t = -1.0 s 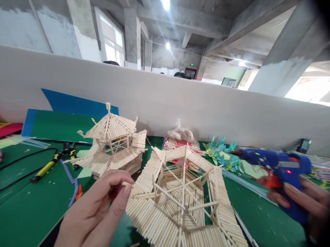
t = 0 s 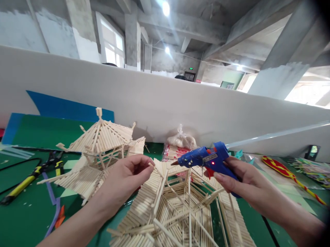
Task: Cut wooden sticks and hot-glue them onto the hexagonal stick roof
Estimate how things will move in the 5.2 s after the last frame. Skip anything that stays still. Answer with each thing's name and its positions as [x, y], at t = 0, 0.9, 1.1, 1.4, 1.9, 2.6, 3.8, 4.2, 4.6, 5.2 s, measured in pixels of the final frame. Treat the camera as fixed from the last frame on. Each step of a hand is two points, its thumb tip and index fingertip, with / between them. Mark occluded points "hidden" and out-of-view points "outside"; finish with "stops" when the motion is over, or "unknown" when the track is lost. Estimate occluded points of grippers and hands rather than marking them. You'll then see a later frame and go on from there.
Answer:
blue hot glue gun: [210, 157] [204, 142] [197, 136] [200, 132] [199, 131] [193, 135] [206, 161] stops
short wooden stick piece: [152, 165] [165, 161] [175, 157] [178, 155] [181, 159] [180, 160] [159, 159] [164, 160] stops
left hand: [156, 168]/[154, 171] [164, 162]/[164, 159] [173, 158]/[175, 158] [178, 155]/[178, 156] [183, 163]/[185, 166] [187, 167]/[190, 164] [161, 159]/[162, 162] [167, 159]/[168, 162] [167, 159]/[169, 164] [169, 160]/[171, 164]
right hand: [215, 173]/[209, 175] [199, 160]/[200, 153] [187, 161]/[191, 149] [182, 158]/[192, 153] [183, 157]/[190, 145] [181, 160]/[187, 153] [210, 176]/[210, 186] [207, 176]/[207, 183] stops

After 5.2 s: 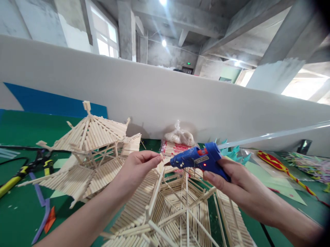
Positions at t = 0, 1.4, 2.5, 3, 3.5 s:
blue hot glue gun: [202, 158] [208, 158] [231, 157] [232, 158] [240, 160]
left hand: [165, 158]/[167, 162] [165, 160]/[168, 167] stops
right hand: [205, 173]/[203, 180] [210, 172]/[210, 180] [233, 171]/[235, 183] [234, 172]/[239, 185] [242, 174]/[246, 189]

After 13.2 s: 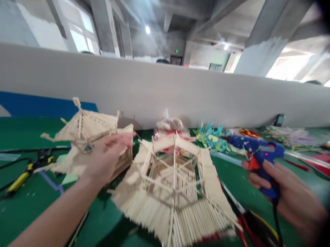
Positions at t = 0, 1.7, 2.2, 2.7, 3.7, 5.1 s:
blue hot glue gun: [259, 152] [316, 191] [290, 170] [247, 140] [198, 124] [197, 126]
right hand: [261, 162]/[251, 166] [327, 218]/[299, 208] [296, 189]/[278, 188] [248, 151]/[248, 163] [199, 132]/[202, 138] [198, 132]/[201, 139]

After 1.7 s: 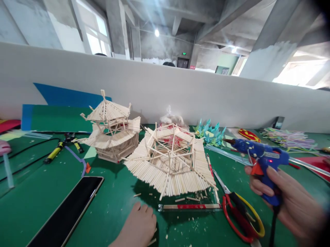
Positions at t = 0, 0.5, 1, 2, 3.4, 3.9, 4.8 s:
blue hot glue gun: [264, 156] [248, 142] [224, 124] [192, 116] stops
right hand: [266, 171]/[254, 170] [248, 153]/[241, 155] [223, 131]/[223, 140] [192, 121]/[194, 126] stops

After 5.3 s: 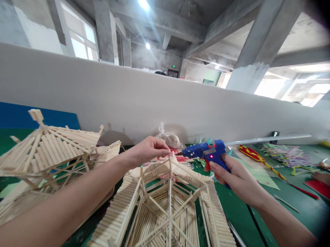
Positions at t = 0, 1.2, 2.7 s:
blue hot glue gun: [209, 152] [216, 152] [234, 159]
right hand: [211, 162]/[212, 170] [217, 161]/[218, 170] [236, 170]/[235, 182]

